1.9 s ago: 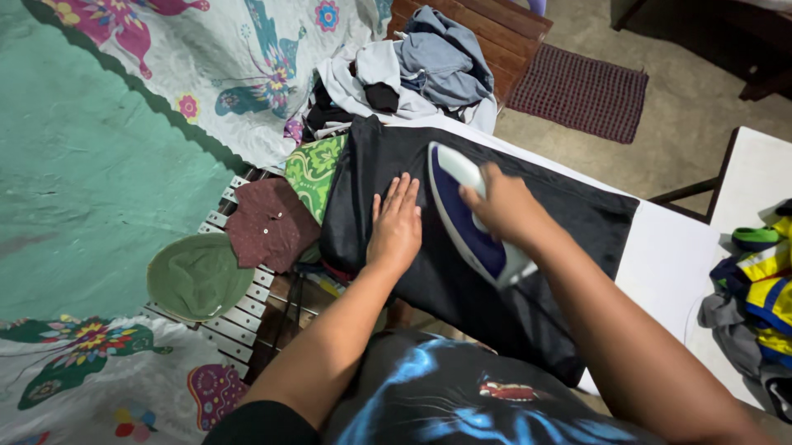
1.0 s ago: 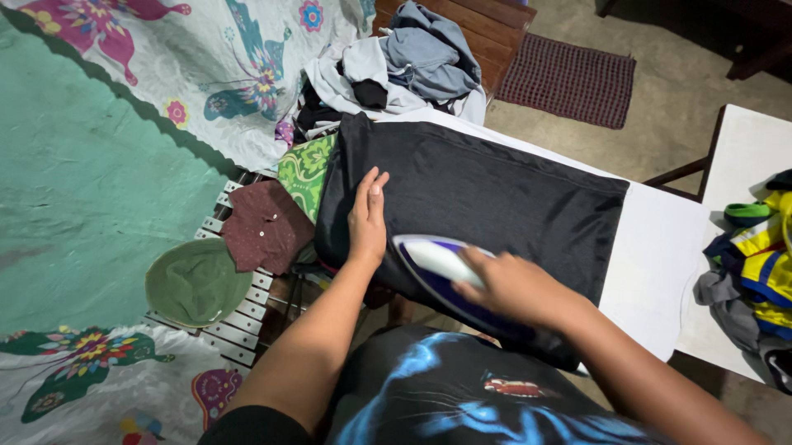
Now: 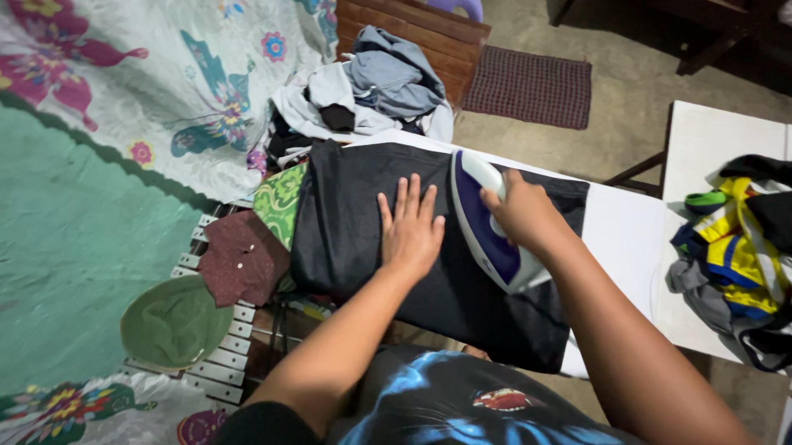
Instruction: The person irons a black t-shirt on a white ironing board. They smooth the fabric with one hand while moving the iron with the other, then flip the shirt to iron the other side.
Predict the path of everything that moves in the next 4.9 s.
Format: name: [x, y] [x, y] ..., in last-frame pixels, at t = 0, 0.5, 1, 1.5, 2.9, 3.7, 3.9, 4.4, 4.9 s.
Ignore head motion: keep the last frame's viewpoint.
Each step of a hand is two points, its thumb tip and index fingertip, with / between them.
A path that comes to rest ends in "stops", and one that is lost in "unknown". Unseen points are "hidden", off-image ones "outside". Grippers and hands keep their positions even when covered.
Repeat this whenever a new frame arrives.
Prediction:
white and purple iron: [491, 222] [496, 226] [489, 260] [451, 229] [601, 259] [669, 248] [656, 243] [719, 232] [719, 232]
black t-shirt: [445, 253] [442, 257] [434, 254] [427, 262] [429, 231] [433, 244] [440, 249] [447, 267] [542, 289]
left hand: [441, 221]/[432, 187] [446, 219]/[433, 183] [407, 212]/[385, 177] [407, 213]/[385, 177] [510, 224]/[510, 182] [500, 207]/[495, 163] [490, 197]/[485, 173] [530, 236]/[533, 218] [408, 193]/[408, 185]
right hand: [483, 193]/[503, 190] [488, 216]/[508, 208] [488, 246]/[504, 227] [449, 210]/[469, 199] [554, 254]/[575, 252] [632, 230]/[657, 227] [628, 218]/[653, 218] [531, 250]/[551, 210] [730, 277]/[751, 278]

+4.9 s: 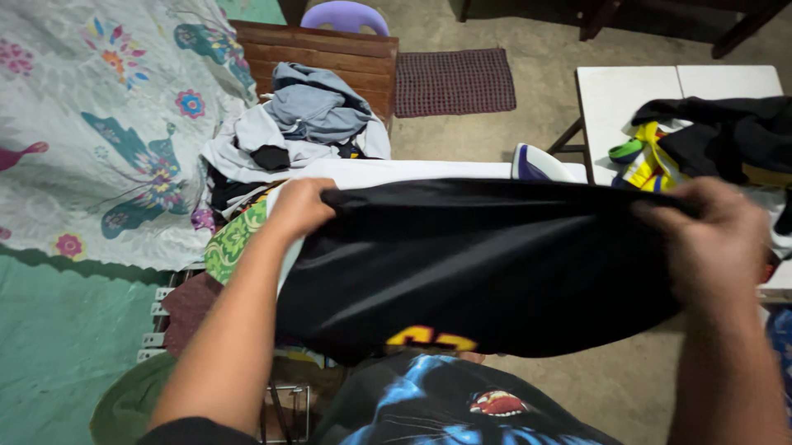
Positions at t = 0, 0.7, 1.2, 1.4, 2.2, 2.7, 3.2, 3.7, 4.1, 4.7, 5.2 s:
white and purple iron: [544, 167] [544, 167] [568, 184] [633, 181] [491, 273] [386, 258] [294, 264] [270, 316] [284, 357] [265, 380] [302, 348]
black t-shirt: [483, 266] [410, 240] [412, 239] [411, 239] [426, 251] [422, 260] [442, 247] [431, 219] [429, 224] [429, 221] [439, 222]
left hand: [338, 208]/[337, 199] [492, 240]/[484, 181] [494, 210]/[489, 205] [519, 202]/[513, 196] [364, 220]/[350, 190] [299, 244]/[293, 253] [291, 242]/[290, 252] [288, 239]/[289, 247] [291, 279]/[291, 276] [286, 273]/[294, 275] [288, 264]/[292, 274]
right hand: [639, 208]/[656, 204] [492, 210]/[498, 193] [550, 196]/[571, 176] [620, 196]/[647, 179] [481, 259]/[502, 258] [422, 219]/[448, 219] [346, 217]/[375, 214] [341, 269]/[368, 249] [385, 304]/[401, 269] [366, 324]/[381, 287] [381, 303]/[399, 272]

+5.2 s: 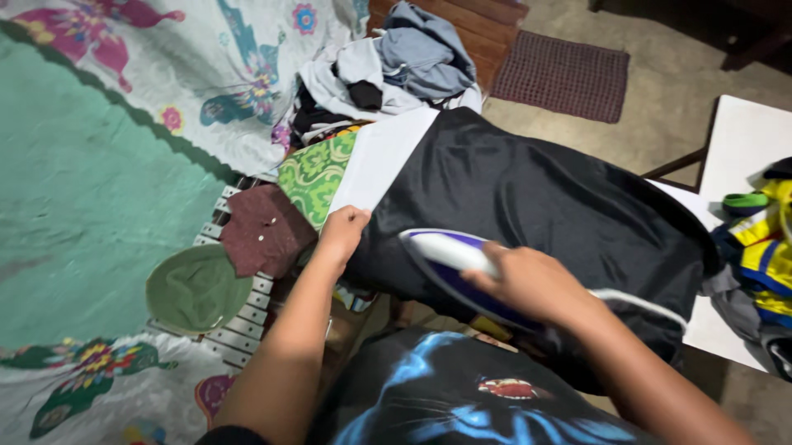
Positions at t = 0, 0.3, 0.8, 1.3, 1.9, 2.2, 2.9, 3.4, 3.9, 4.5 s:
white and purple iron: [470, 274] [490, 225] [495, 216] [500, 220] [491, 207] [486, 188] [548, 253] [539, 252] [514, 187] [494, 197]
black t-shirt: [526, 222] [555, 250] [551, 236] [552, 238] [545, 251] [532, 260] [507, 230] [494, 233] [493, 246] [490, 254]
left hand: [369, 213]/[367, 223] [411, 179]/[396, 185] [414, 173]/[399, 173] [404, 215]/[394, 212] [425, 171]/[416, 171] [425, 170]/[416, 170] [484, 204]/[482, 171] [460, 195]/[452, 157] [452, 196]/[443, 158] [446, 193]/[440, 157]
right hand: [466, 275]/[486, 254] [484, 201]/[510, 205] [487, 192]/[514, 198] [496, 196]/[522, 201] [487, 181]/[512, 190] [480, 160]/[502, 171] [548, 233]/[573, 247] [540, 236]/[563, 239] [509, 160]/[530, 177] [487, 170]/[511, 179]

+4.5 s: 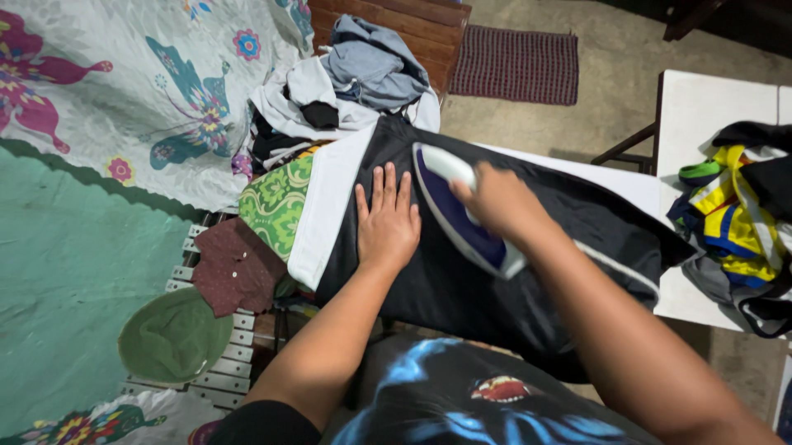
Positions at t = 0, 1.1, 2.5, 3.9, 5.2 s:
white and purple iron: [464, 210] [517, 286] [538, 273] [461, 236] [403, 222]
black t-shirt: [470, 266] [485, 228] [473, 242] [479, 246] [487, 251]
left hand: [416, 209]/[404, 173] [420, 207]/[410, 173] [432, 192]/[416, 155] [384, 240]/[361, 205] [333, 221]/[334, 226]
right hand: [452, 184]/[479, 188] [513, 269]/[540, 271] [533, 255]/[559, 260] [453, 219]/[481, 213] [385, 208]/[414, 195]

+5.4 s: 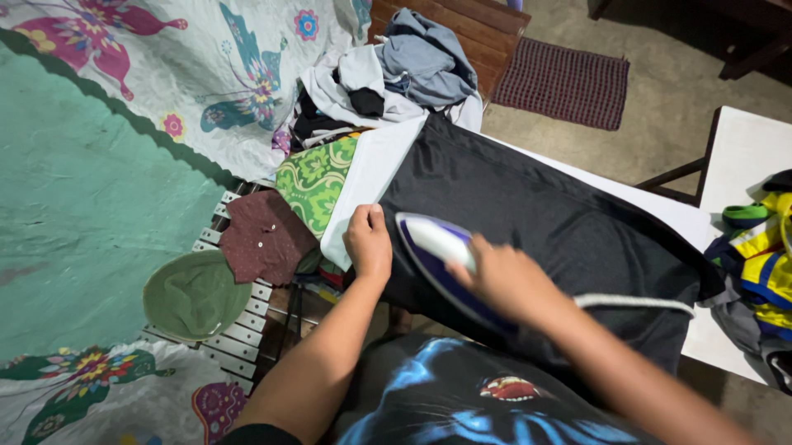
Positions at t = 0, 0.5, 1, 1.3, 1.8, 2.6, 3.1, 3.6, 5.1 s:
white and purple iron: [455, 272] [441, 236] [537, 250] [551, 251] [598, 229] [743, 323] [657, 307] [702, 327] [668, 328]
black t-shirt: [526, 235] [533, 238] [514, 259] [518, 264] [527, 256] [525, 261] [511, 257] [509, 264] [515, 256]
left hand: [376, 206]/[375, 212] [376, 207]/[377, 212] [488, 233]/[488, 201] [500, 231]/[498, 191] [519, 225]/[518, 184] [547, 190]/[529, 181] [488, 195]/[480, 175] [612, 220]/[614, 189] [523, 244]/[525, 226]
right hand: [451, 264]/[477, 247] [430, 220]/[458, 210] [534, 225]/[562, 230] [551, 226]/[577, 233] [602, 202]/[621, 221] [765, 303]/[765, 331] [666, 282]/[677, 303] [714, 306]/[724, 333] [673, 308]/[690, 336]

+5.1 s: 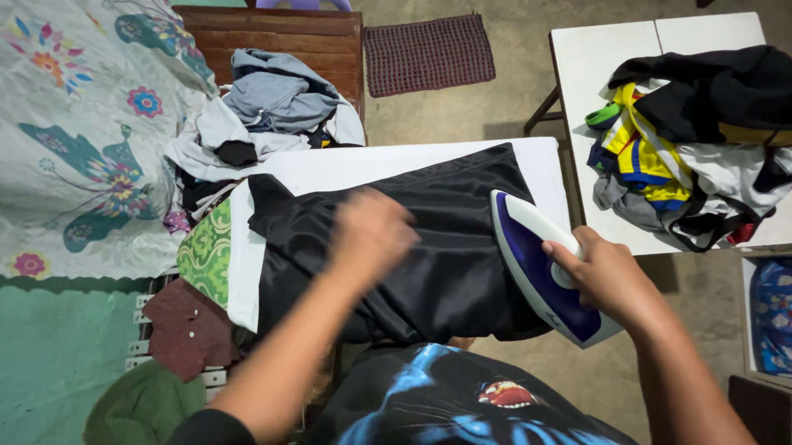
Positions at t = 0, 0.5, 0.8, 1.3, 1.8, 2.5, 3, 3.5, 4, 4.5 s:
white and purple iron: [551, 266] [568, 255] [568, 270] [534, 274] [487, 268] [467, 291] [417, 268] [391, 255] [407, 273] [448, 275]
black t-shirt: [402, 253] [392, 253] [393, 247] [388, 246] [398, 253] [390, 266] [396, 276] [401, 286] [392, 278] [394, 277]
left hand: [405, 238]/[399, 222] [471, 221]/[476, 192] [484, 165]/[478, 142] [453, 228]/[445, 201] [380, 236]/[360, 200] [360, 235]/[342, 203] [336, 241]/[330, 203] [332, 243]/[323, 203] [333, 244]/[326, 206] [371, 237]/[351, 202]
right hand: [545, 247]/[573, 264] [568, 239]/[588, 253] [568, 254]/[590, 268] [527, 266]/[556, 264] [482, 256]/[506, 248] [459, 286]/[483, 270] [406, 262]/[430, 244] [371, 244]/[399, 231] [397, 265]/[423, 248] [433, 260]/[464, 254]

